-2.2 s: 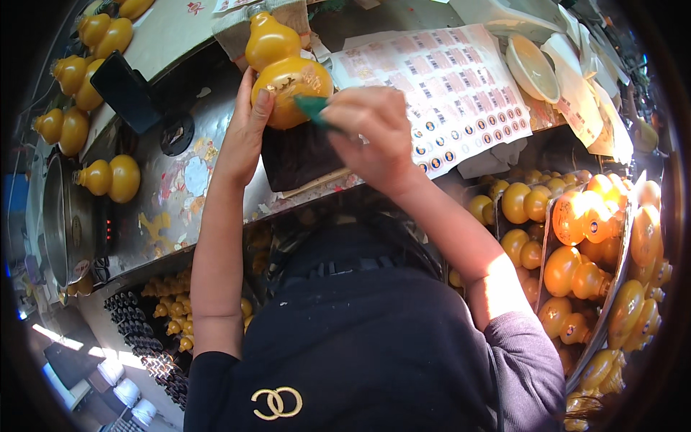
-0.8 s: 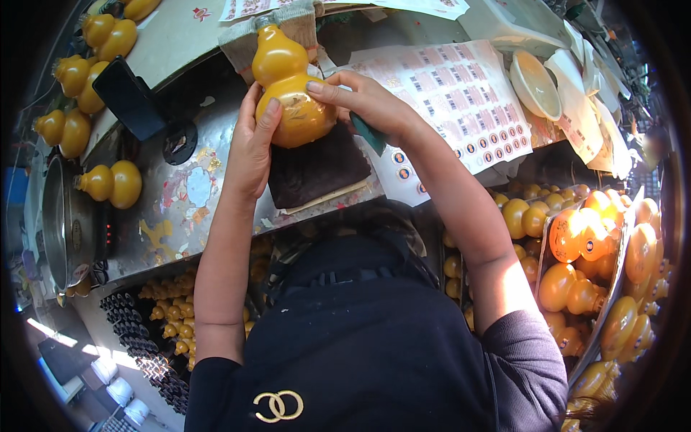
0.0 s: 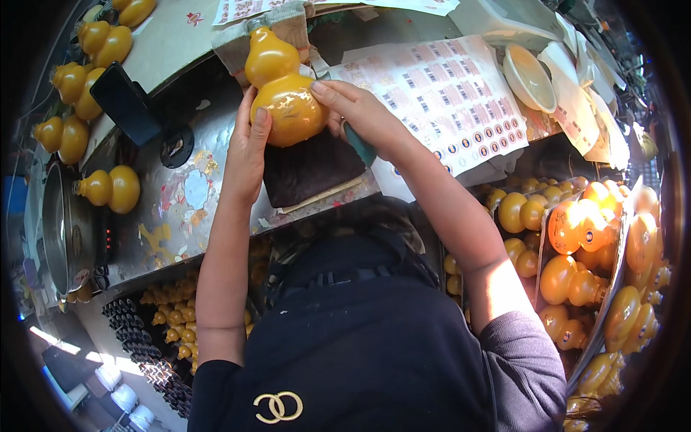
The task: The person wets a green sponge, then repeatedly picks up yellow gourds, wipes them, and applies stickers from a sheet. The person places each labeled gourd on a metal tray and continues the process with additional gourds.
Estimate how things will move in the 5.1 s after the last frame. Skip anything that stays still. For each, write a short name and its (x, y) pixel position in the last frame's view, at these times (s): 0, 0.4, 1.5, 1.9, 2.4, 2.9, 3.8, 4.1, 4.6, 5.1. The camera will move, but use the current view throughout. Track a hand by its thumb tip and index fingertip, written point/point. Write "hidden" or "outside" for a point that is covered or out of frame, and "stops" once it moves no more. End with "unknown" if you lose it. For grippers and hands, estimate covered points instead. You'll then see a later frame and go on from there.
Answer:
green squeegee scraper: (360, 143) (357, 140) (332, 90) (354, 92) (285, 170) (306, 148) (355, 114) (335, 84) (304, 75) (288, 79)
left hand: (252, 104)/(261, 86) (250, 95)/(268, 81) (258, 86)/(257, 72) (252, 87)/(269, 73) (257, 88)/(279, 79) (248, 90)/(263, 74) (252, 97)/(263, 79) (249, 97)/(261, 81) unknown
right hand: (317, 85)/(311, 97) (305, 80)/(305, 99) (331, 80)/(340, 70) (344, 94)/(358, 81) (305, 177)/(292, 170) (302, 151)/(310, 135) (348, 105)/(359, 96) (331, 83)/(337, 70) (293, 84)/(298, 64) (279, 87)/(278, 53)

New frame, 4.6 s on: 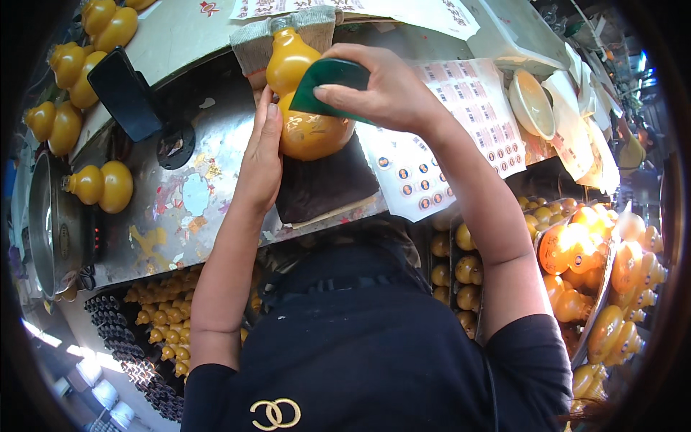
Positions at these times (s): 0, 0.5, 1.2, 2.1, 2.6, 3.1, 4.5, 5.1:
green squeegee scraper: (329, 86) (315, 89) (327, 73) (351, 193) (444, 226) hidden (360, 113) (356, 112)
oval blue and orange sticker: hidden hidden hidden (449, 200) (447, 189) (462, 145) (293, 69) (291, 69)
right hand: (319, 95)/(322, 73) (307, 98)/(306, 60) (316, 86)/(313, 57) (366, 198)/(364, 190) (451, 196)/(448, 202) (467, 150)/(466, 149) (305, 61)/(306, 81) (300, 64)/(307, 80)

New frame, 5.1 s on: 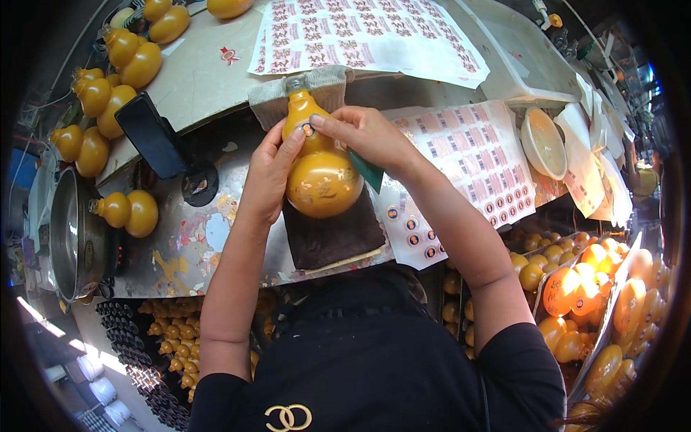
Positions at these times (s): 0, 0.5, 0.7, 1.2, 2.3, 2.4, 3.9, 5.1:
green squeegee scraper: (367, 170) (365, 172) (365, 172) (364, 171) (365, 166) (363, 167) (368, 128) (333, 104)
left hand: (299, 129)/(306, 118) (298, 127)/(308, 118) (298, 127)/(308, 118) (297, 125)/(309, 120) (287, 115)/(307, 115) (287, 113)/(307, 114) (297, 116)/(311, 116) (294, 123)/(310, 113)
right hand: (315, 124)/(323, 135) (314, 124)/(324, 135) (314, 125)/(322, 134) (310, 128)/(323, 134) (318, 109)/(318, 132) (315, 109)/(321, 130) (367, 94)/(352, 108) (331, 103)/(354, 83)

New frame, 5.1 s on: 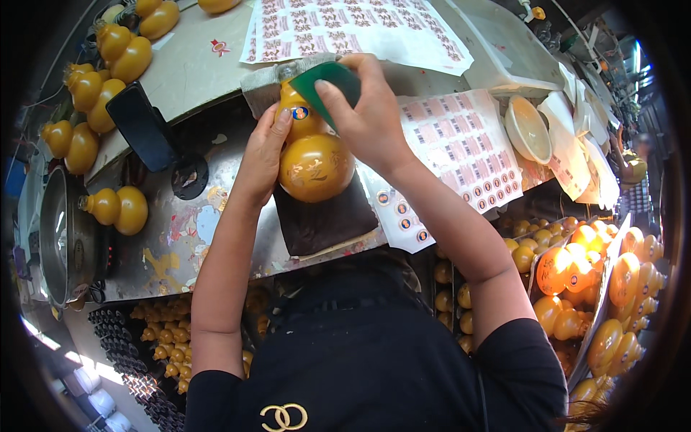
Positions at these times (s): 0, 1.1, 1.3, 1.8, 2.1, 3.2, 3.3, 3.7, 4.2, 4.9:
yellow gourd bottle: (311, 145) (311, 147) (311, 147) (309, 143) (310, 142) (211, 2) (210, 9) stops
yellow gourd bottle: (219, 4) (219, 4) (219, 4) (219, 4) (219, 4) (219, 4) (219, 4) (219, 4) (146, 3) hidden
green squeegee scraper: (324, 89) (306, 86) (303, 85) (285, 78) (314, 131) (388, 169) (388, 172) (398, 168) (394, 162) (384, 171)
oval blue and orange sticker: (299, 112) (300, 116) (298, 114) (297, 111) (303, 110) outside outside stops
left hand: (285, 109)/(300, 101) (266, 110)/(291, 102) (259, 107)/(293, 100) (256, 106)/(287, 99) (260, 105)/(291, 99) outside outside outside outside unknown
right hand: (323, 88)/(344, 69) (302, 85)/(300, 64) (296, 85)/(290, 63) (283, 78)/(274, 60) (337, 144)/(325, 139) (390, 179)/(396, 167) (392, 180)/(395, 169) (400, 178)/(407, 168) (399, 171)/(405, 160) (395, 179)/(398, 166)

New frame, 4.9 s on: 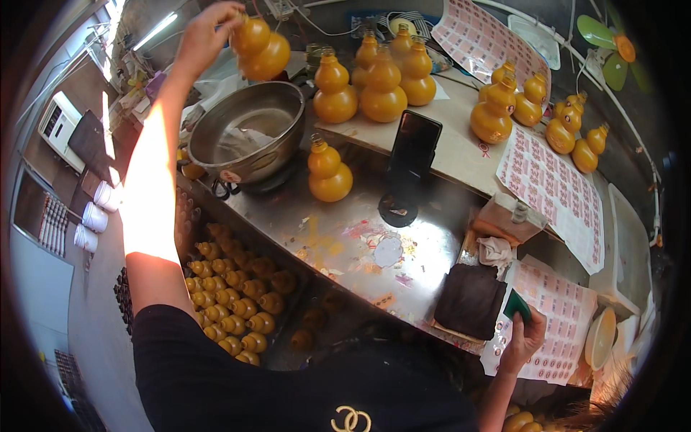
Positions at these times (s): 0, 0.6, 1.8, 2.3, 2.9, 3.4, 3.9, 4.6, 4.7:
yellow gourd bottle: (259, 50) (240, 123) (214, 133) (352, 156) (473, 241) (479, 255) (482, 255) (489, 251) (489, 251)
green squeegee scraper: (516, 307) (511, 319) (517, 330) (508, 337) (489, 324) (527, 268) (540, 278) (486, 351) (474, 363)
gold lettering decal: hidden hidden hidden hidden hidden (550, 215) (556, 227) (501, 273) (495, 268)
left hand: (234, 21)/(235, 17) (237, 124)/(242, 121) (209, 100)/(202, 94) (267, 49)/(274, 53) (484, 266)/(495, 221) (471, 293)/(495, 253) (476, 296)/(496, 246) (492, 281)/(479, 237) (489, 281)/(481, 236)
right hand: (518, 316)/(526, 309) (513, 327)/(520, 321) (521, 337)/(528, 328) (522, 304)/(517, 308) (486, 281)/(499, 256) (540, 235)/(548, 214) (553, 242)/(552, 238) (466, 317)/(500, 289) (477, 314)/(504, 288)

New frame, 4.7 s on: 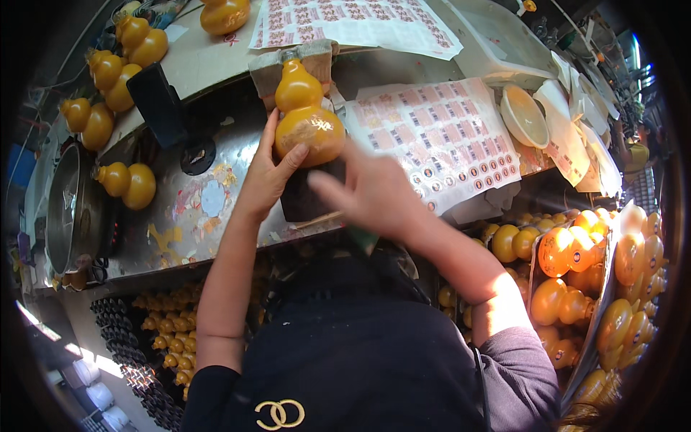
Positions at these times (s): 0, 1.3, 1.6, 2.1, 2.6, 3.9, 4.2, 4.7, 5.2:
green squeegee scraper: (364, 238) (374, 170) (367, 169) (366, 170) (368, 173) (370, 139) (334, 157) (369, 155) (290, 185)
left hand: (306, 145)/(279, 111) (301, 147)/(283, 116) (299, 148)/(280, 116) (288, 142)/(281, 117) (296, 151)/(280, 115) (287, 136)/(278, 108) (294, 135)/(278, 104) (284, 126)/(279, 103) (273, 122)/(280, 107)
right hand: (314, 188)/(332, 139) (331, 138)/(329, 131) (324, 134)/(330, 130) (327, 132)/(331, 130) (327, 140)/(330, 127) (370, 133)/(360, 127) (335, 167)/(345, 145) (362, 154)/(375, 138) (302, 194)/(292, 181)

